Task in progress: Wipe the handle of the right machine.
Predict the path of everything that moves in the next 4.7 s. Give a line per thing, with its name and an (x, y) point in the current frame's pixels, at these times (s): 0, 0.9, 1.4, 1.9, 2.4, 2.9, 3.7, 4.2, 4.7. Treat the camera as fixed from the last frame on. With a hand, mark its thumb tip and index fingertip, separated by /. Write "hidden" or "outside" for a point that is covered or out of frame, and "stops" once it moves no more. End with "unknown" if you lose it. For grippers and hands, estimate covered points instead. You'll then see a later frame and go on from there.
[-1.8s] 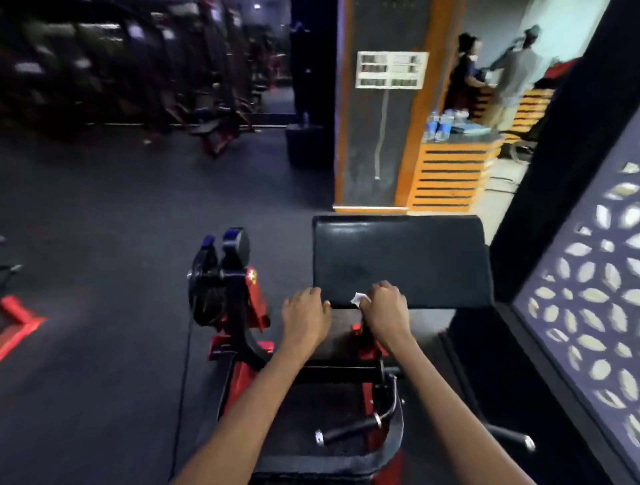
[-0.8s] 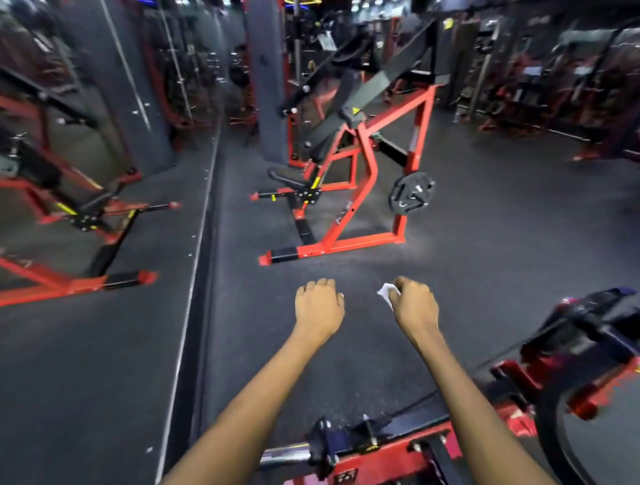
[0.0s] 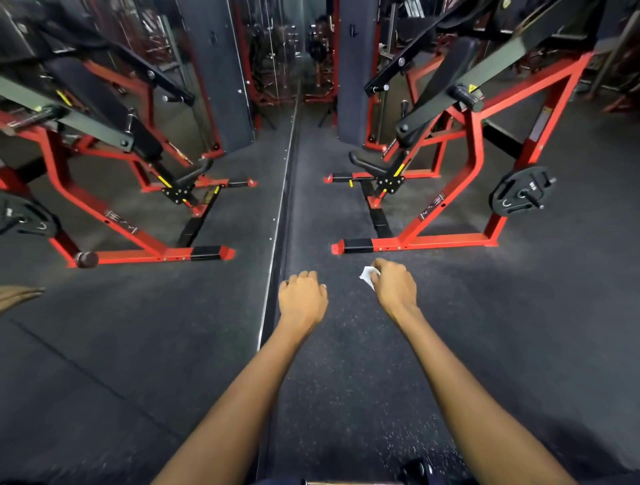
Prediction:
white cleaning wipe: (368, 275) (357, 164) (355, 133) (350, 118) (348, 96) (350, 85) (373, 84) (385, 81) (381, 88)
left hand: (319, 281)/(311, 275) (328, 164)/(324, 163) (338, 133)/(336, 133) (335, 114)/(334, 116) (335, 94)/(335, 96) (341, 84)/(341, 85) (366, 81)/(369, 79) (377, 80)/(382, 76) (376, 80)/(380, 74)
right hand: (378, 272)/(378, 273) (365, 157)/(365, 160) (360, 128)/(360, 131) (352, 112)/(353, 115) (351, 92)/(350, 95) (352, 82)/(352, 84) (373, 83)/(374, 83) (383, 82)/(387, 81) (375, 90)/(380, 90)

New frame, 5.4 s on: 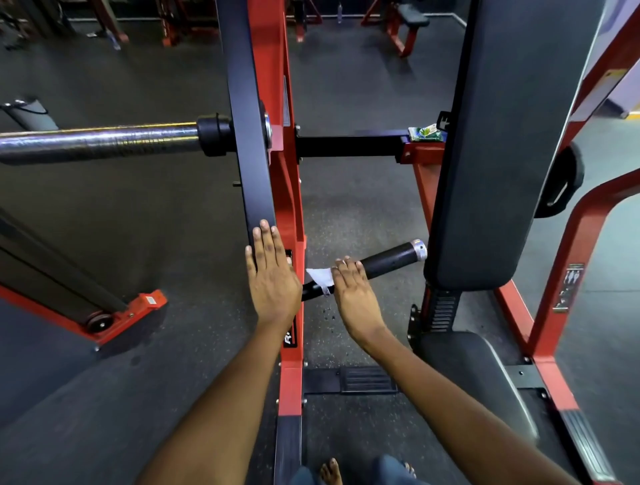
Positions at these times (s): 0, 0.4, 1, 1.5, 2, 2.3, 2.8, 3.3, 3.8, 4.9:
white cleaning wipe: (321, 278) (374, 231) (438, 215) (440, 223) (431, 220) (425, 224) (393, 244) (401, 243) (408, 243) (411, 240)
left hand: (282, 258)/(265, 229) (341, 236)/(337, 225) (433, 201)/(425, 186) (432, 196)/(426, 207) (404, 209)/(414, 203) (408, 229)/(401, 202) (279, 241)/(257, 213) (278, 245)/(257, 216) stops
right hand: (347, 300)/(336, 274) (386, 232)/(384, 244) (457, 202)/(458, 186) (448, 213)/(448, 212) (449, 220)/(434, 214) (428, 215)/(422, 210) (406, 256)/(395, 253) (347, 300)/(331, 278) (426, 272)/(416, 236) (405, 268)/(393, 247)

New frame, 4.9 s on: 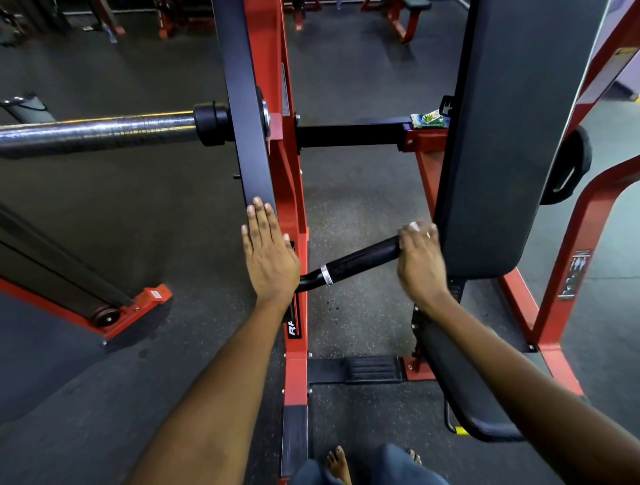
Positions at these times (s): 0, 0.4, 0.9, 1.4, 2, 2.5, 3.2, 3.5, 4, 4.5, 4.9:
white cleaning wipe: (414, 227) (350, 280) (373, 272) (397, 247) (377, 223) (339, 260) (391, 292) (405, 274) (392, 254) (402, 246) (396, 252)
left hand: (278, 236)/(256, 206) (278, 236)/(256, 207) (279, 236)/(257, 206) (278, 237)/(257, 207) (279, 237)/(258, 207) (279, 238)/(257, 207) (279, 237)/(258, 207) (279, 237)/(257, 207) (373, 245)/(374, 243) (390, 245)/(399, 241) (379, 248)/(374, 231)
right hand: (408, 256)/(395, 235) (382, 306)/(357, 284) (366, 279)/(360, 272) (410, 262)/(405, 240) (397, 256)/(382, 234) (370, 283)/(340, 266) (414, 302)/(400, 280) (411, 275)/(406, 270) (396, 245)/(391, 248) (408, 248)/(398, 241) (395, 252)/(393, 246)

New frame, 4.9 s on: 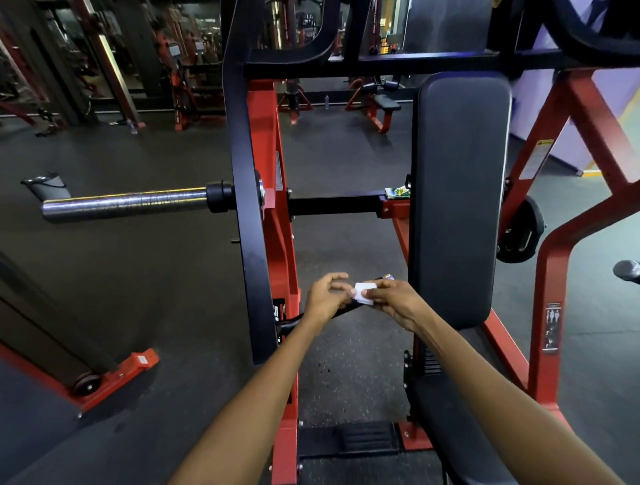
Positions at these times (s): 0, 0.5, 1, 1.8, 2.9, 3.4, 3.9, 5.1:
white cleaning wipe: (365, 293) hidden hidden hidden (370, 318) (525, 359) outside outside
left hand: (351, 290)/(347, 277) (271, 285)/(254, 256) (270, 284)/(253, 257) (269, 283)/(252, 257) (283, 287)/(266, 261) (447, 344)/(435, 323) (603, 331)/(588, 311) outside
right hand: (364, 293)/(363, 288) (382, 305)/(371, 283) (368, 320)/(357, 297) (345, 345)/(325, 336) (377, 318)/(369, 319) (532, 361)/(523, 360) outside outside

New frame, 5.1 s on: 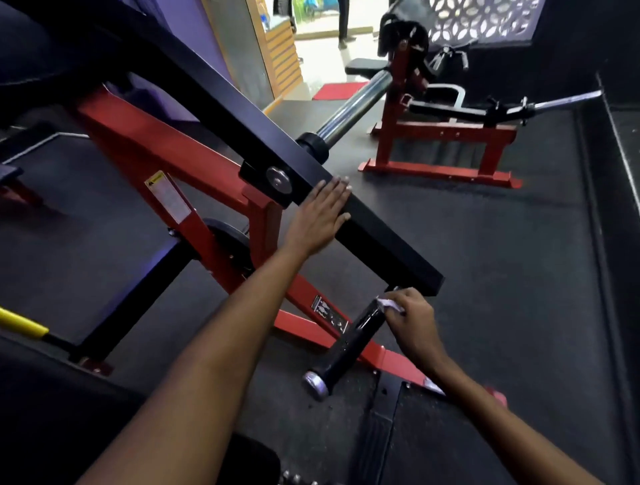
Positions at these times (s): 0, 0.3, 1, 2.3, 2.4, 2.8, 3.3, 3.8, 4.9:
white cleaning wipe: (390, 305) (380, 305) hidden hidden hidden (393, 320) hidden hidden (382, 369)
right hand: (387, 305)/(382, 300) (377, 328)/(371, 307) (354, 326)/(342, 320) (312, 369)/(302, 366) (332, 379)/(318, 369) (392, 326)/(386, 323) (332, 390)/(320, 380) (364, 351)/(356, 328) (389, 374)/(379, 360)

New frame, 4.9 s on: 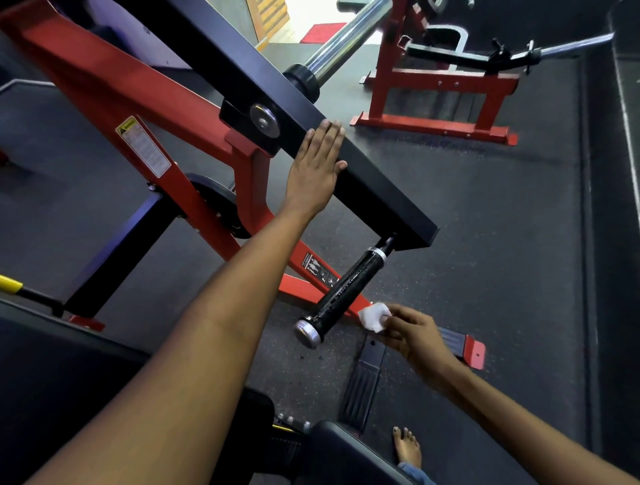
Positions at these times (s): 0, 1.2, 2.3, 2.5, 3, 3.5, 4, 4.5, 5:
white cleaning wipe: (374, 317) (294, 316) (333, 333) (370, 296) (348, 260) (307, 302) (300, 311) (365, 299) (320, 298)
right hand: (381, 321)/(371, 308) (304, 309)/(294, 310) (335, 340)/(323, 330) (382, 289)/(371, 282) (358, 282)/(346, 266) (322, 322)/(306, 316) (320, 324)/(303, 311) (379, 297)/(371, 296) (334, 323)/(318, 310)

